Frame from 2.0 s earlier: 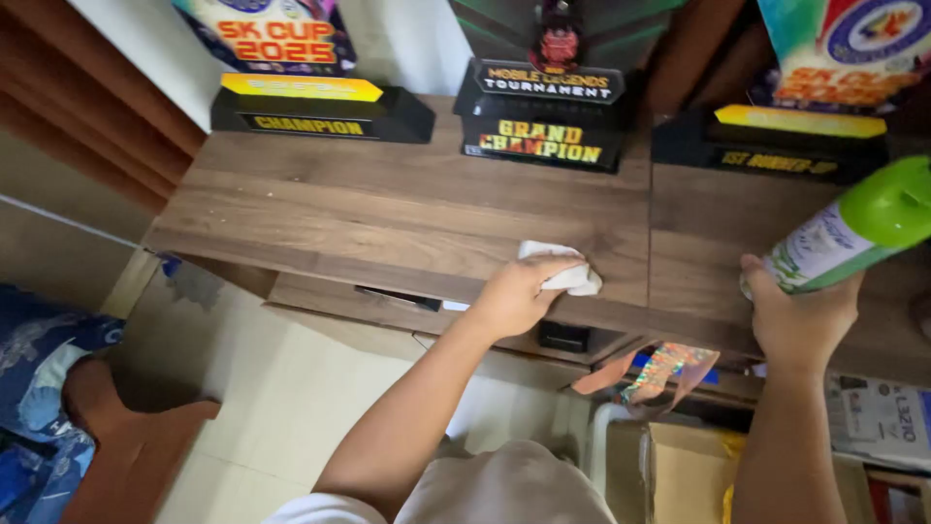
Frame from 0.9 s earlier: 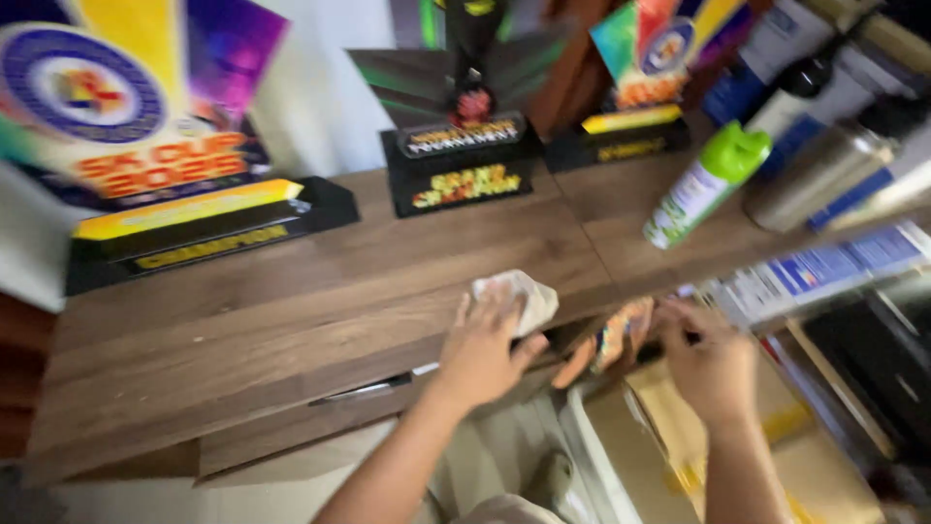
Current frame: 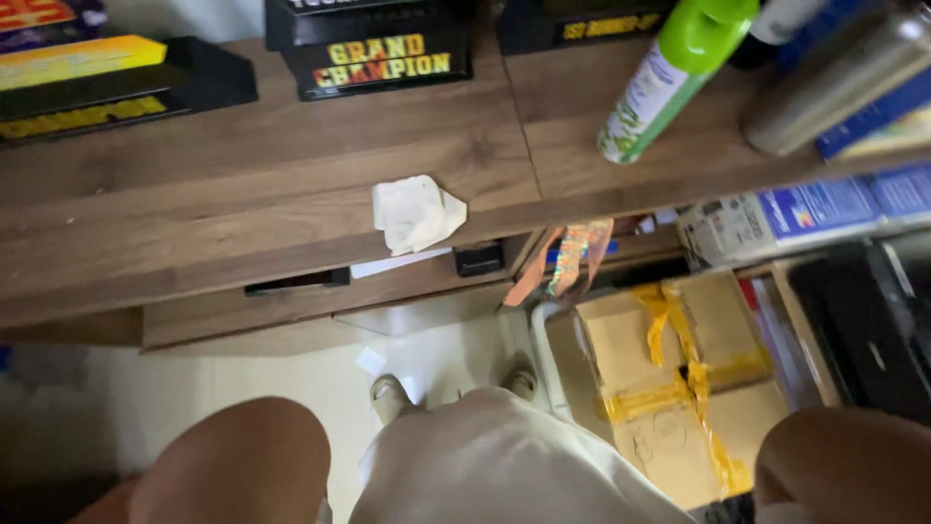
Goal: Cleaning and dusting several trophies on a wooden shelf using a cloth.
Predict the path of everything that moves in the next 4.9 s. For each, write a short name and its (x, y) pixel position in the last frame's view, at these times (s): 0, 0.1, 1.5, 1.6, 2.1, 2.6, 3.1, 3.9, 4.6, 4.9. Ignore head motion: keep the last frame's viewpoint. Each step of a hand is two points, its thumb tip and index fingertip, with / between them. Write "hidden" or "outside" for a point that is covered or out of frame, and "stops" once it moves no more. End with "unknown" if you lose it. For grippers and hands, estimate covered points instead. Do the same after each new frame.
white cloth: (417, 213) (417, 213) (285, 198) (252, 189) (149, 129) (228, 139) (581, 212) (693, 204) (802, 197) (652, 186)
green spray can: (669, 76) (669, 76) (669, 76) (669, 76) (669, 76) (669, 76) (520, 77) (775, 7) outside outside
stainless steel water bottle with black lid: (836, 80) (836, 80) (836, 80) (836, 80) (836, 80) (836, 80) (836, 80) (861, 51) outside outside
left hand: (448, 416)/(442, 313) (491, 368)/(486, 278) (284, 218)/(271, 180) (248, 198)/(257, 180) outside (162, 150)/(186, 153) (525, 139)/(515, 59) (788, 62)/outside (737, 92)/(730, 38) (603, 108)/(598, 71)

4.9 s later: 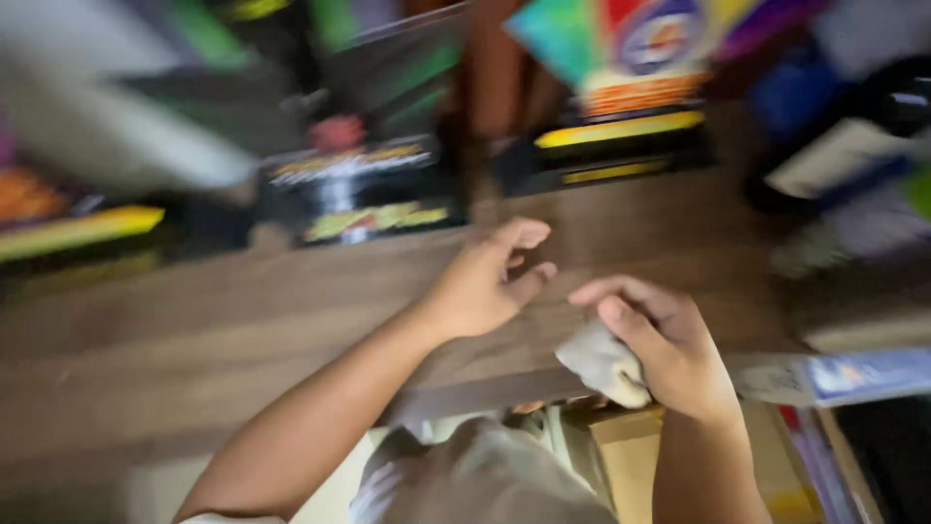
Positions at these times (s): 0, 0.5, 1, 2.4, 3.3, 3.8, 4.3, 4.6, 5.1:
white cloth: (604, 364) (181, 336) (145, 280) (105, 291) (137, 298) (15, 424) outside outside outside
colorful fan-shaped SK Cup Champion trophy: (58, 211) (58, 211) (44, 201) (56, 229) (120, 216) (59, 229) (37, 235) (39, 237) (49, 229)
left hand: (547, 277)/(540, 236) outside outside outside outside outside outside outside outside
right hand: (604, 312)/(577, 309) (160, 375)/(186, 305) (125, 283)/(145, 260) (108, 303)/(109, 289) (139, 303)/(148, 293) (34, 424)/(30, 412) (12, 437)/(22, 431) (12, 437)/(17, 430) (6, 429)/(15, 424)

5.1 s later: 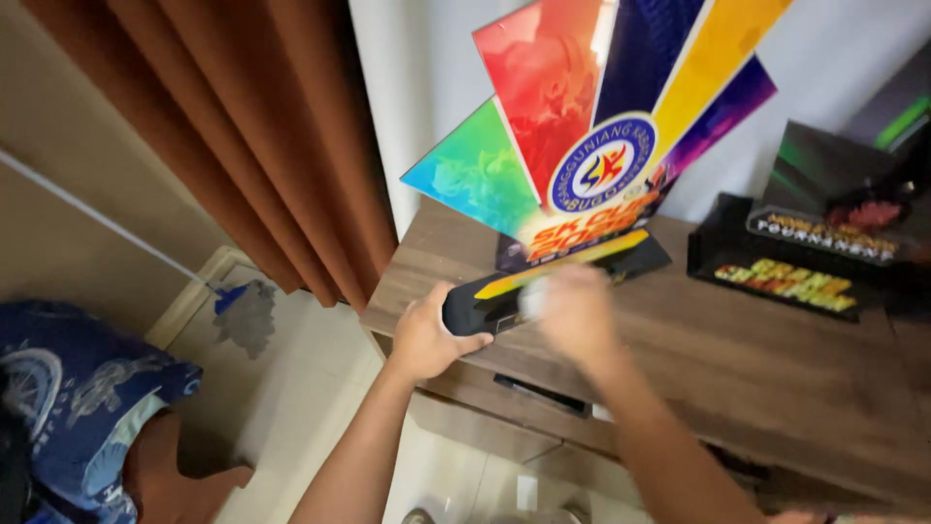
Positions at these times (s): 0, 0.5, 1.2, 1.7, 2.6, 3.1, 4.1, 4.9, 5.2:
white cloth: (535, 297) (633, 284) (651, 338) (633, 382) (651, 69) (589, 117) (527, 224) (681, 110) (679, 118)
colorful fan-shaped SK Cup Champion trophy: (596, 175) (619, 191) (597, 176) (581, 181) (582, 173) (582, 184) (623, 170) (618, 184) (619, 187)
left hand: (488, 339)/(463, 296) (488, 352)/(462, 308) (496, 284)/(485, 256) (495, 224)/(502, 212) (410, 176)/(489, 134) (396, 191)/(480, 145) (402, 186)/(492, 143) (411, 194)/(485, 138) (413, 199)/(494, 146)
right hand: (548, 298)/(552, 298) (649, 282)/(646, 286) (631, 369)/(653, 353) (636, 410)/(635, 388) (611, 122)/(667, 52) (571, 154)/(590, 89) (541, 229)/(535, 190) (649, 149)/(657, 110) (657, 153)/(663, 111)

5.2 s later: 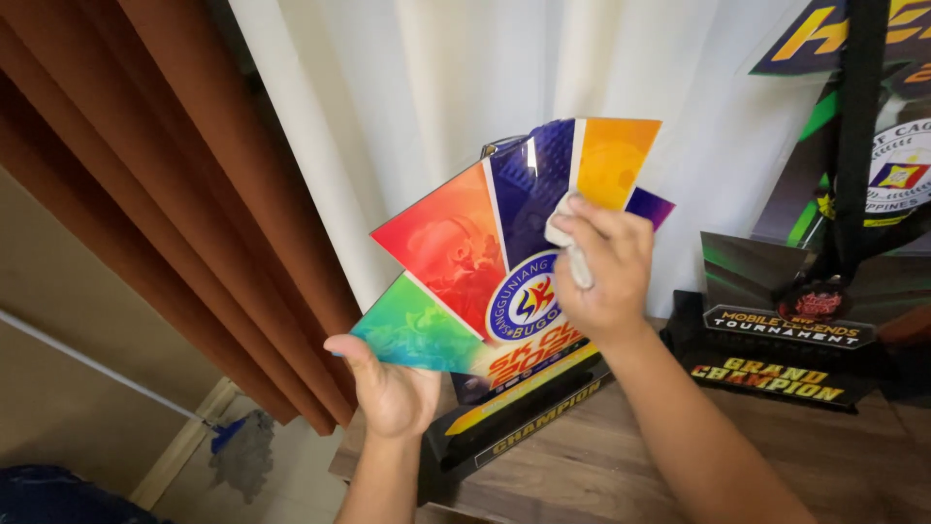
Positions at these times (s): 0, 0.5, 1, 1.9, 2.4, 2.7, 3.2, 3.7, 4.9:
white cloth: (567, 236) (503, 361) (528, 409) (497, 423) (420, 434) (416, 451) (589, 382) (598, 368) (607, 360)
colorful fan-shaped SK Cup Champion trophy: (527, 301) (529, 294) (530, 295) (532, 291) (560, 283) (554, 280) (558, 298) (549, 293) (548, 302)
left hand: (329, 339)/(411, 276) (458, 349)/(472, 339) (476, 364)/(493, 364) (478, 463)/(427, 407) (436, 476)/(419, 419) (428, 488)/(412, 421) (438, 487)/(406, 421) (468, 462)/(435, 411) (490, 454)/(450, 408)
right hand: (560, 265)/(549, 234) (518, 386)/(491, 370) (537, 427)/(522, 413) (517, 436)/(496, 418) (418, 476)/(408, 433) (424, 494)/(407, 460) (590, 410)/(577, 378) (605, 385)/(595, 361) (608, 379)/(596, 359)

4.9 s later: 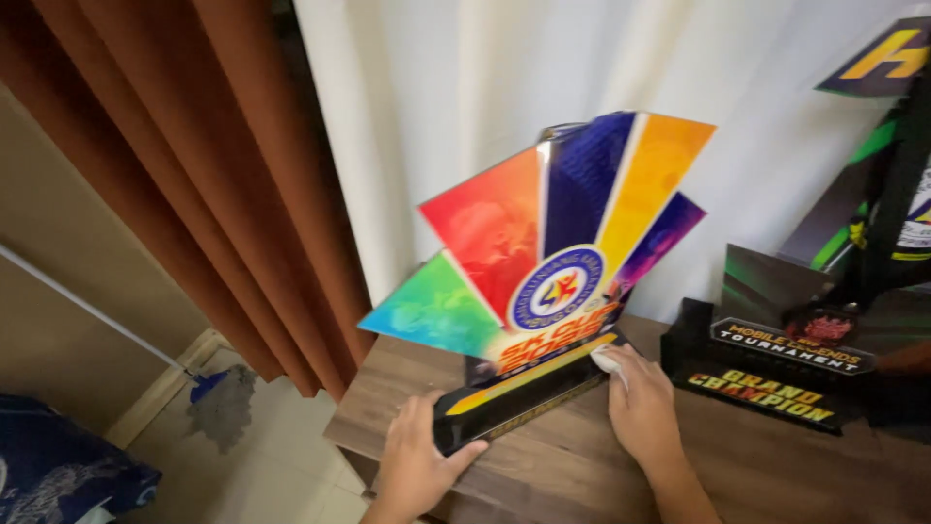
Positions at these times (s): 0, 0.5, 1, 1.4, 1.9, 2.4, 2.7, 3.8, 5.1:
white cloth: (608, 358) (537, 410) (637, 380) (634, 389) (682, 492) outside outside (620, 519) (563, 391)
colorful fan-shaped SK Cup Champion trophy: (554, 294) (560, 287) (540, 268) (520, 278) (579, 311) (634, 332) (628, 317) (564, 269) (599, 295)
left hand: (482, 443)/(444, 394) (452, 455)/(428, 388) (421, 415)/(425, 347) (439, 421)/(429, 348) (478, 404)/(429, 354) (530, 413)/(504, 350) (565, 481)/(543, 411) (500, 480)/(477, 417) (472, 453)/(455, 398)
right hand: (607, 378)/(597, 357) (555, 416)/(539, 398) (628, 379)/(627, 344) (600, 416)/(613, 357) (633, 498)/(671, 449) outside outside (621, 497)/(625, 460) (564, 405)/(558, 392)

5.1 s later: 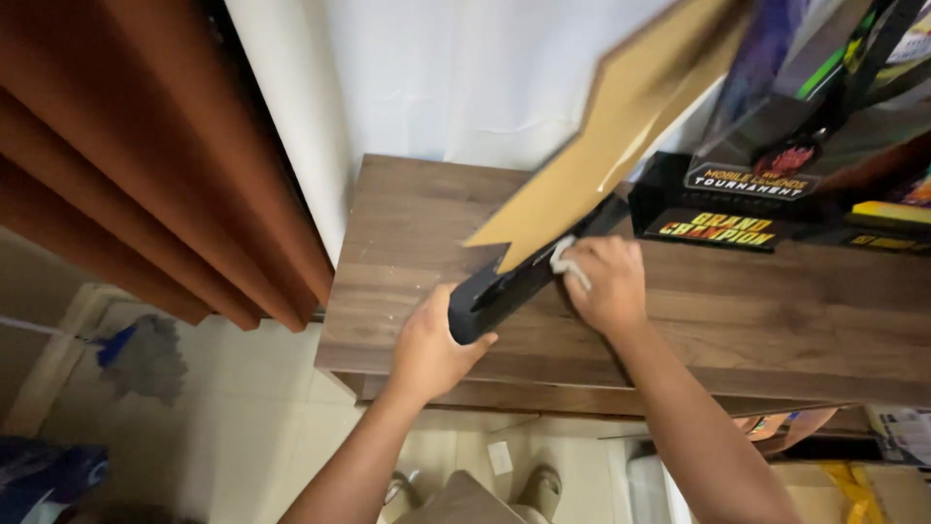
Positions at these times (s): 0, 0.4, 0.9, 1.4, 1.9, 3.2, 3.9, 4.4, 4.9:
white cloth: (566, 261) (599, 262) (596, 279) (595, 278) (592, 271) (542, 294) (522, 305) (464, 323) (588, 291)
colorful fan-shaped SK Cup Champion trophy: (604, 153) (571, 138) (544, 148) (554, 147) (560, 142) (560, 135) (603, 147) (602, 179) (588, 171)
left hand: (491, 337)/(462, 290) (505, 336)/(470, 287) (512, 336)/(472, 288) (510, 336)/(468, 288) (508, 338)/(471, 294) (506, 341)/(470, 292) (482, 360)/(454, 314) (457, 356)/(447, 335) (494, 359)/(457, 310)
right hand: (567, 273)/(561, 262) (585, 257)/(584, 249) (562, 267)/(572, 257) (559, 268)/(571, 256) (566, 256)/(575, 245) (547, 324)/(536, 308) (527, 342)/(521, 313) (464, 364)/(459, 326) (611, 328)/(601, 302)

